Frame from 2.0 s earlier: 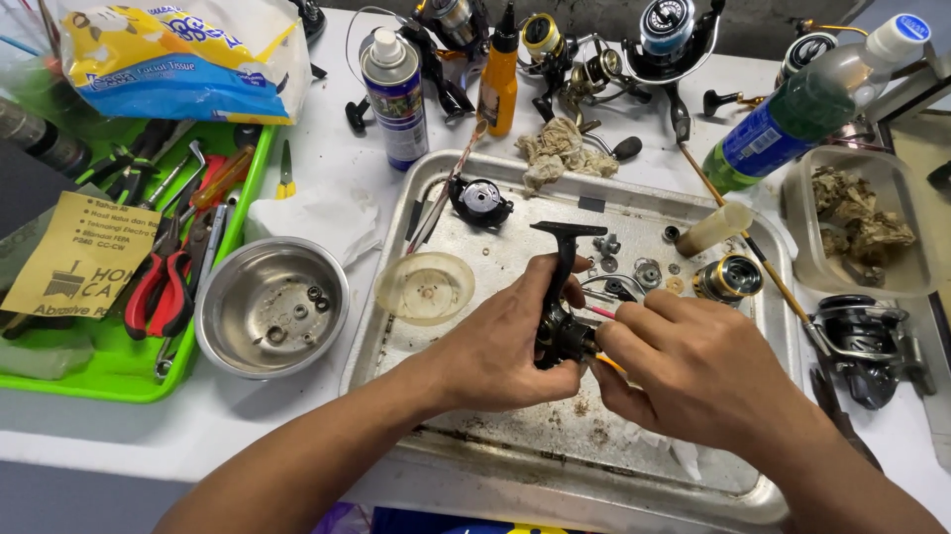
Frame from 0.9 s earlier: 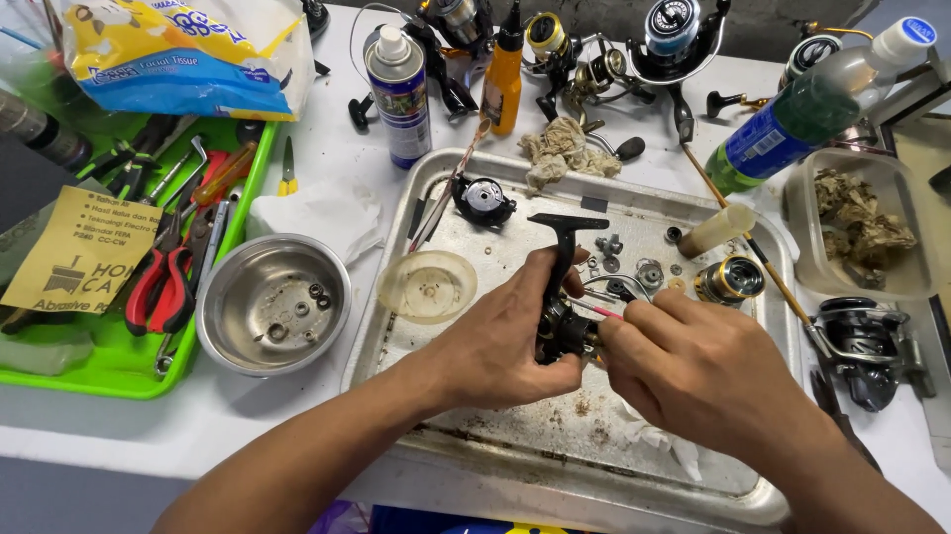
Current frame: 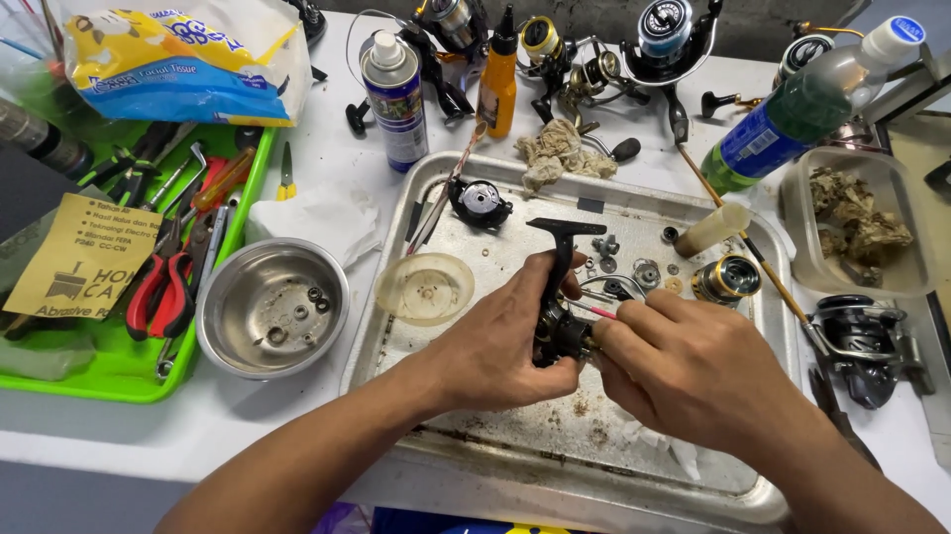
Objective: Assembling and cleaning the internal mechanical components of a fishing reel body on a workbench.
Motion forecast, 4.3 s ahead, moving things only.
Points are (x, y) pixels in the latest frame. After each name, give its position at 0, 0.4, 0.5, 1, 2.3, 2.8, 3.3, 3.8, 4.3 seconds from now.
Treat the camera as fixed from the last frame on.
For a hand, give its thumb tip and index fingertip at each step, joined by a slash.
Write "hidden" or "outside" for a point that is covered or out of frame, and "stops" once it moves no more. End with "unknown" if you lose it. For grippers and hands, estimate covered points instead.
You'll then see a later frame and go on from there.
black fishing reel body: (557, 307) (558, 308) (556, 308) (557, 310) (556, 308) (555, 307) (555, 306) (554, 307) (511, 251)
left hand: (573, 363)/(584, 266) (578, 365)/(586, 268) (576, 363)/(585, 268) (578, 365)/(585, 269) (579, 365)/(585, 265) (580, 364)/(585, 262) (576, 363)/(584, 262) (577, 364)/(584, 261) (529, 260)/(536, 218)
right hand: (598, 348)/(611, 340) (599, 348)/(616, 342) (600, 344)/(616, 347) (594, 340)/(626, 360) (594, 345)/(626, 356) (588, 344)/(628, 351) (597, 344)/(616, 345) (588, 341)/(628, 355) (663, 390)/(695, 364)

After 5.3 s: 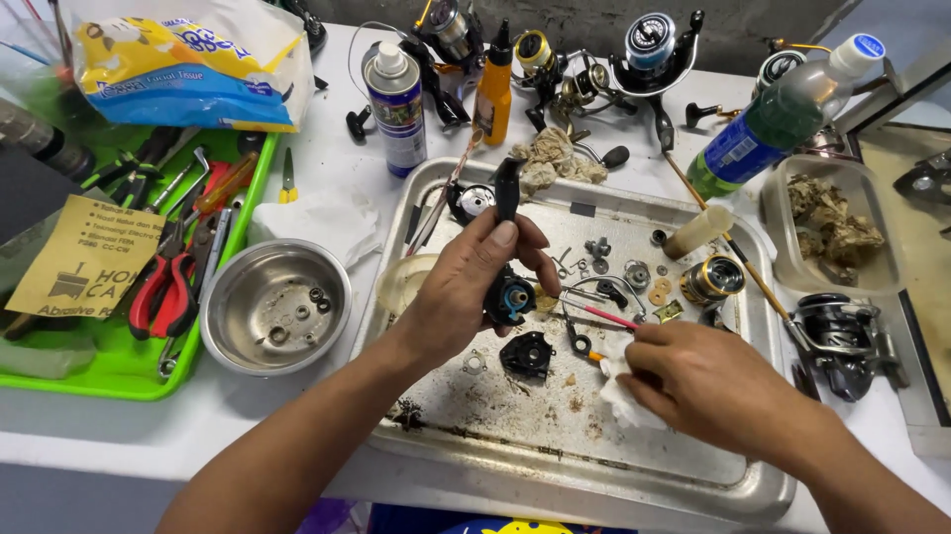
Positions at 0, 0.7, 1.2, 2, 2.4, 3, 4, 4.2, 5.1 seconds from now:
black fishing reel body: (507, 274) (517, 285) (530, 294) (545, 317) (548, 319) (545, 306) (547, 301) stops
crumpled white tissue: (629, 396) (653, 437) stops
small black ring part: (580, 343) (580, 343) (593, 339) (621, 303) (604, 311) (586, 366) (585, 336) stops
left hand: (512, 228)/(541, 243) (524, 241)/(551, 259) (544, 257)/(554, 272) (582, 311)/(590, 317) (587, 322)/(601, 311) (578, 299)/(590, 299) (573, 325)/(593, 267) (569, 329)/(595, 261) (577, 349)/(574, 296)
right hand: (620, 384)/(649, 391) (607, 368)/(623, 359) (596, 357)/(599, 335) (633, 321)/(616, 291) (608, 330)/(598, 300) (584, 379)/(587, 348) (582, 357)/(590, 318) (587, 360)/(594, 317) (603, 336)/(590, 318)

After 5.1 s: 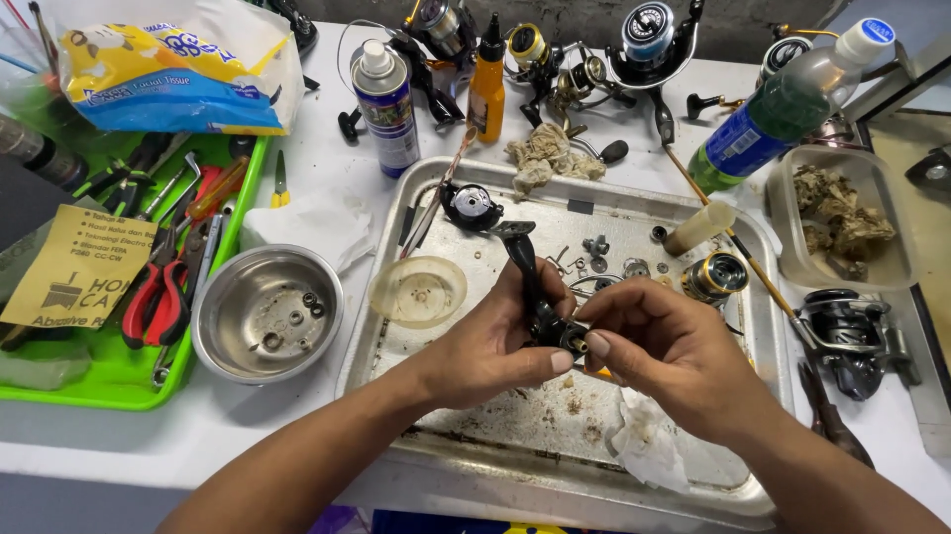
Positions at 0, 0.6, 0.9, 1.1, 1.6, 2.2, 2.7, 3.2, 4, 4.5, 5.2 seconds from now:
black fishing reel body: (539, 307) (538, 310) (536, 310) (536, 312) (539, 289) (553, 306) (555, 310) (556, 311) (559, 323) (558, 325) (558, 332)
small black ring part: (575, 338) (568, 349) (564, 348) (561, 350) (583, 311) (576, 301) (577, 303) (574, 302) (578, 315) (580, 329) (573, 355)
left hand: (565, 357)/(562, 301) (555, 362)/(559, 314) (550, 363)/(554, 315) (548, 363)/(553, 315) (568, 328)/(558, 289) (551, 295)/(563, 309) (553, 288)/(609, 326) (550, 286)/(609, 341) (560, 302)/(583, 363) (555, 330)/(562, 322) (564, 340)/(571, 335)
right hand: (593, 341)/(581, 322) (582, 350)/(569, 330) (577, 353)/(567, 332) (573, 357)/(564, 334) (614, 334)/(592, 294) (615, 335)/(607, 295) (597, 328)/(599, 295) (597, 320)/(597, 289) (595, 334)/(603, 305) (596, 348)/(608, 310) (591, 353)/(589, 340)

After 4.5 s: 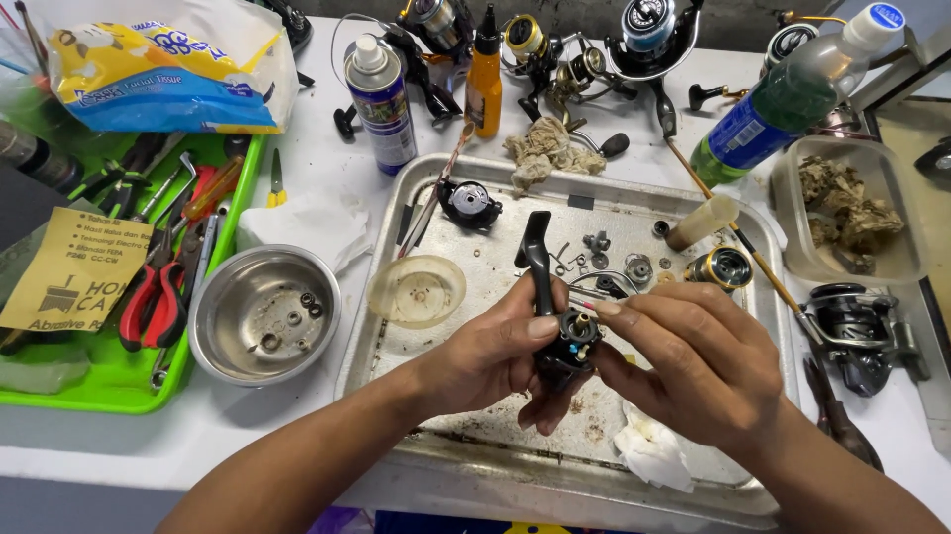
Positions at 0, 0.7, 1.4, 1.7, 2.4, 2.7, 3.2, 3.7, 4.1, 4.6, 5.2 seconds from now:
black fishing reel body: (557, 323) (557, 330) (540, 321) (544, 320) (522, 288) (487, 258) (481, 263) (482, 252) (481, 250) (491, 259) (496, 263)
small black ring part: (580, 328) (572, 354) (572, 360) (582, 363) (553, 307) (512, 273) (503, 283) (510, 262) (506, 257) (521, 272) (535, 287)
pink-handled brush: (591, 306) (591, 306) (591, 306) (591, 306) (591, 306) (591, 306) (586, 310) (616, 292) (584, 279) (566, 292) (632, 280)
left hand: (554, 330)/(562, 321) (562, 339)/(571, 333) (558, 366)/(558, 327) (566, 364)/(569, 325) (538, 305)/(545, 286) (486, 236)/(497, 241) (475, 224)/(489, 235) (487, 226)/(490, 231) (483, 223)/(488, 223) (501, 237)/(504, 229) (523, 264)/(519, 248)
right hand: (596, 348)/(608, 309) (591, 353)/(588, 339) (588, 359)/(586, 348) (593, 352)/(596, 349) (606, 292)/(601, 312) (585, 299)/(587, 293) (600, 316)/(602, 307) (619, 286)/(610, 272) (588, 283)/(570, 274) (565, 294)/(552, 285) (655, 277)/(642, 263)

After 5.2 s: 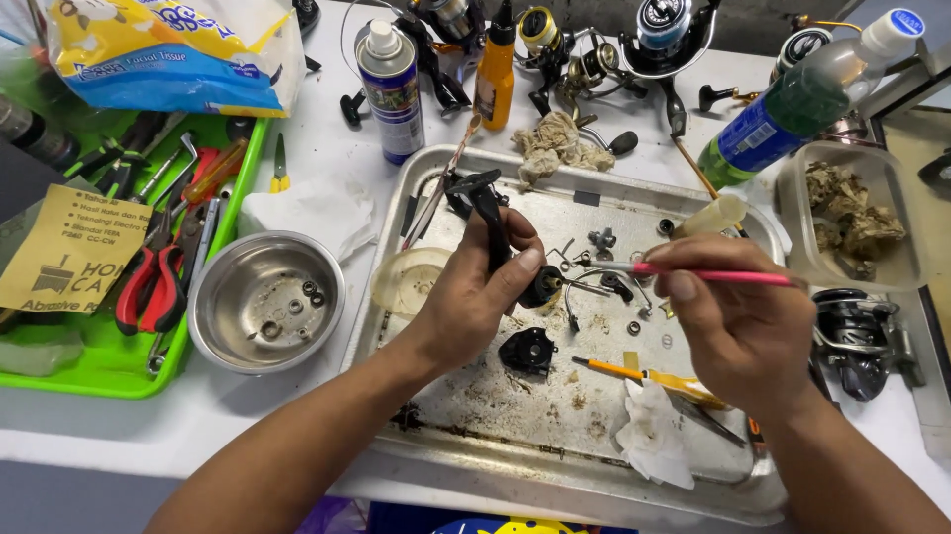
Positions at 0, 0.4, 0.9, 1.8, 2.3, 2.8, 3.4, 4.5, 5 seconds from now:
black fishing reel body: (508, 257) (523, 271) (523, 269) (533, 284) (548, 300) (544, 289) (536, 284) (564, 315) (571, 323)
small black ring part: (547, 282) (557, 290) (556, 287) (560, 309) (562, 341) (574, 323) (577, 311) (569, 362) (571, 373)
pink-handled brush: (687, 273) (688, 318) (673, 328) (675, 330) (676, 321) (691, 360) (688, 284) (668, 313) (673, 340)
left hand: (536, 259)/(531, 243) (542, 264)/(540, 260) (540, 257)/(540, 261) (547, 273)/(558, 268) (561, 301)/(579, 293) (567, 297)/(566, 285) (565, 313)/(550, 279) (575, 321)/(587, 309) (583, 334)/(583, 323)
right hand: (669, 275)/(655, 262) (668, 316)/(649, 302) (651, 320)/(636, 304) (656, 326)/(644, 311) (670, 332)/(638, 322) (661, 355)/(651, 330) (671, 285)/(656, 295) (660, 321)/(627, 327) (657, 350)/(624, 355)

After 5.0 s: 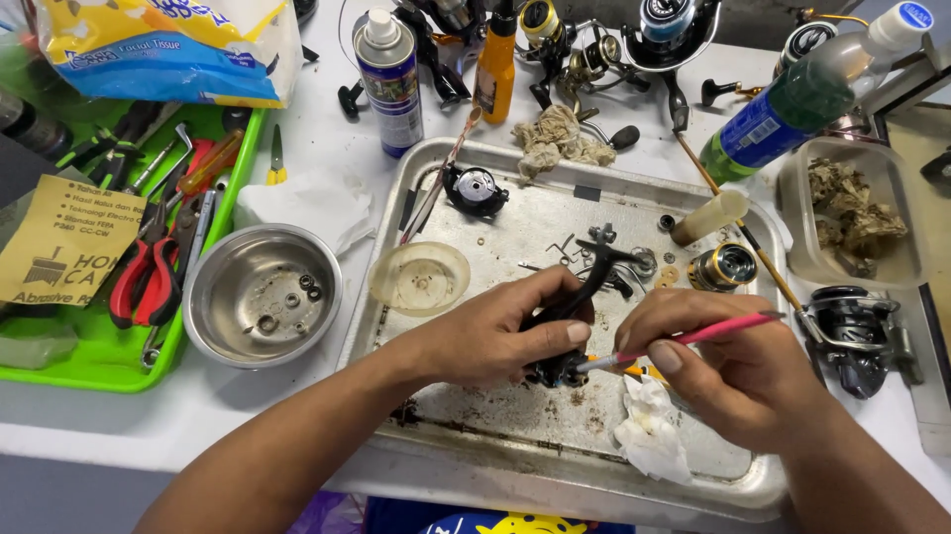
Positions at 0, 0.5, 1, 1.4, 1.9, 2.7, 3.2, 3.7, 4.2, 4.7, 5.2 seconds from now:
black fishing reel body: (572, 319) (548, 281) (541, 286) (528, 274) (528, 273) (537, 278) (540, 284) (542, 286) (538, 284) (541, 291) (547, 303)
small black ring part: (572, 369) (588, 307) (591, 291) (587, 281) (584, 278) (585, 295) (586, 314) (585, 319) (581, 319) (579, 329) (554, 340)
pink-handled brush: (684, 338) (717, 335) (722, 289) (745, 336) (672, 378) (711, 349) (719, 370) (726, 375) (715, 369) (717, 373) (725, 357)
left hand: (584, 330)/(584, 319) (568, 317)/(562, 261) (575, 320)/(545, 266) (571, 314)/(539, 268) (571, 313)/(542, 260) (570, 319)/(560, 265) (562, 326)/(565, 272) (560, 330)/(565, 266) (557, 332)/(566, 269) (558, 337)/(572, 276) (521, 336)/(586, 273)
right hand: (660, 347)/(626, 351) (671, 327)/(666, 318) (707, 278)/(682, 293) (723, 330)/(710, 306) (641, 349)/(644, 327) (672, 343)/(653, 328) (684, 365)/(653, 357) (700, 375)/(662, 372) (684, 371)/(650, 356) (682, 367)/(652, 352) (698, 361)/(693, 342)

